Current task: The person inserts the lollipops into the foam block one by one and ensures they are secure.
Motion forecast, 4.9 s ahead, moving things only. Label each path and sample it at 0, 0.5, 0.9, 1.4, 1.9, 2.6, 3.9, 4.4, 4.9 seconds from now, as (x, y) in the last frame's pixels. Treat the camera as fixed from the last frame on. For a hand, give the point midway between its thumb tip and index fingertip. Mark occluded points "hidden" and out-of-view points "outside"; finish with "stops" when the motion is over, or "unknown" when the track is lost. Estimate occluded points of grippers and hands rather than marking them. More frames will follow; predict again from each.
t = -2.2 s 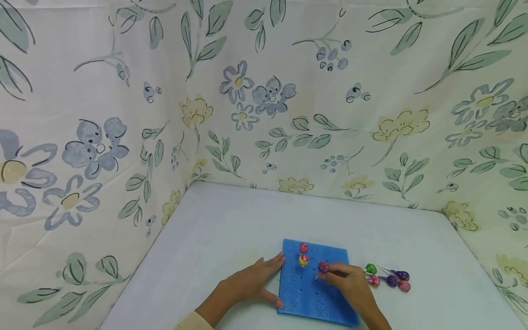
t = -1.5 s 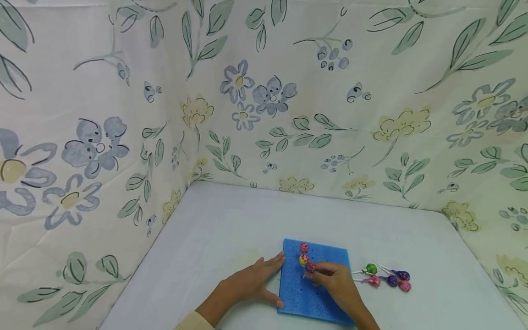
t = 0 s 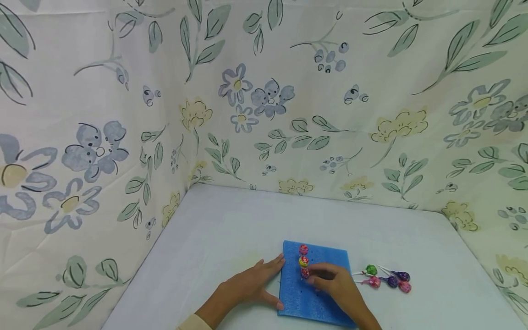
right hand: (307, 276) (321, 274) (332, 274) (347, 272) (360, 273) (374, 276) (375, 283) (375, 281) (368, 273)

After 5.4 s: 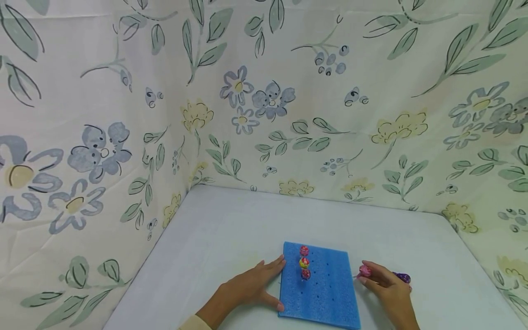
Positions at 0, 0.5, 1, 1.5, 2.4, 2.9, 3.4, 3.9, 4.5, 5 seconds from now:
pink lollipop: (365, 270) (367, 268) (363, 272) (356, 273) (339, 274) (331, 274) (324, 275) (319, 278) (314, 281) (312, 283)
right hand: (361, 271) (364, 269) (360, 272) (352, 277) (336, 279) (326, 278) (321, 281) (314, 284) (309, 287) (308, 288)

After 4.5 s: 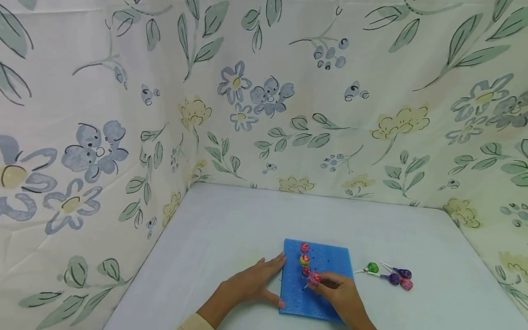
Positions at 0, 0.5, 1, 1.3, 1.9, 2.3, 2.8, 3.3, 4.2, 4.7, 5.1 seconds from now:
right hand: (310, 284) (308, 285) (308, 287) (307, 287) (304, 291) (309, 288) (329, 279) (353, 274) (394, 275) (406, 276) (411, 278)

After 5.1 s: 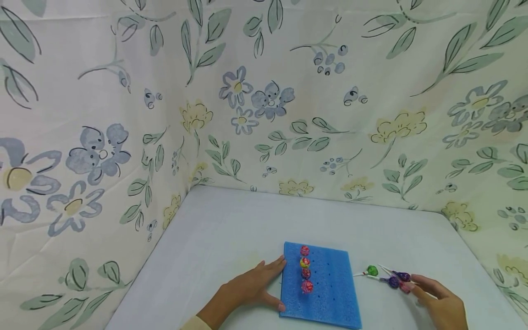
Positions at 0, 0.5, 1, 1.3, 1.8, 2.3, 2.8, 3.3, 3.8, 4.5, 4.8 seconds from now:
pink lollipop: (406, 287) (405, 287) (406, 288) (408, 284) (407, 274) (396, 268) (386, 264) (368, 258) (352, 254) (333, 251) (327, 249)
right hand: (410, 281) (406, 285) (405, 290) (409, 286) (406, 272) (391, 266) (379, 261) (362, 263) (347, 261) (328, 257) (322, 256)

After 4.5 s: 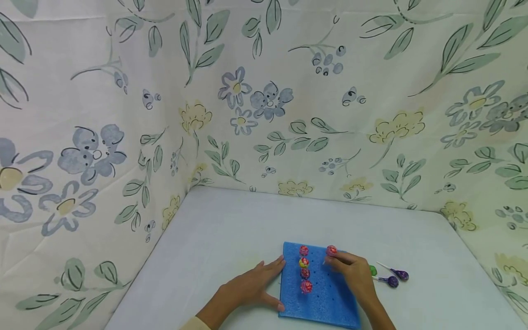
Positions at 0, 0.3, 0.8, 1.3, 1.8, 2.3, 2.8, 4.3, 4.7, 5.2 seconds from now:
pink lollipop: (332, 251) (326, 250) (321, 249) (318, 251) stops
right hand: (327, 257) (321, 256) (316, 257) (314, 260) (314, 259) (326, 259) (344, 260) (394, 268) (397, 271) (393, 277)

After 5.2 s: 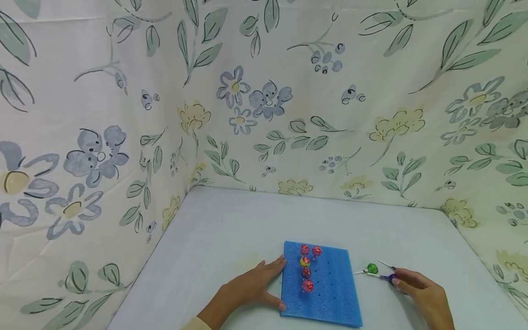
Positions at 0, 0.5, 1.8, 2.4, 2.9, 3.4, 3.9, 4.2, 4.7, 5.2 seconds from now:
purple lollipop: (394, 280) (394, 280) (393, 268) (389, 266) (383, 262) (371, 260) (355, 257) (347, 258) (336, 259) (328, 259)
right hand: (394, 275) (392, 280) (391, 265) (385, 262) (378, 263) (368, 265) (353, 263) (345, 263) (334, 264) (324, 265)

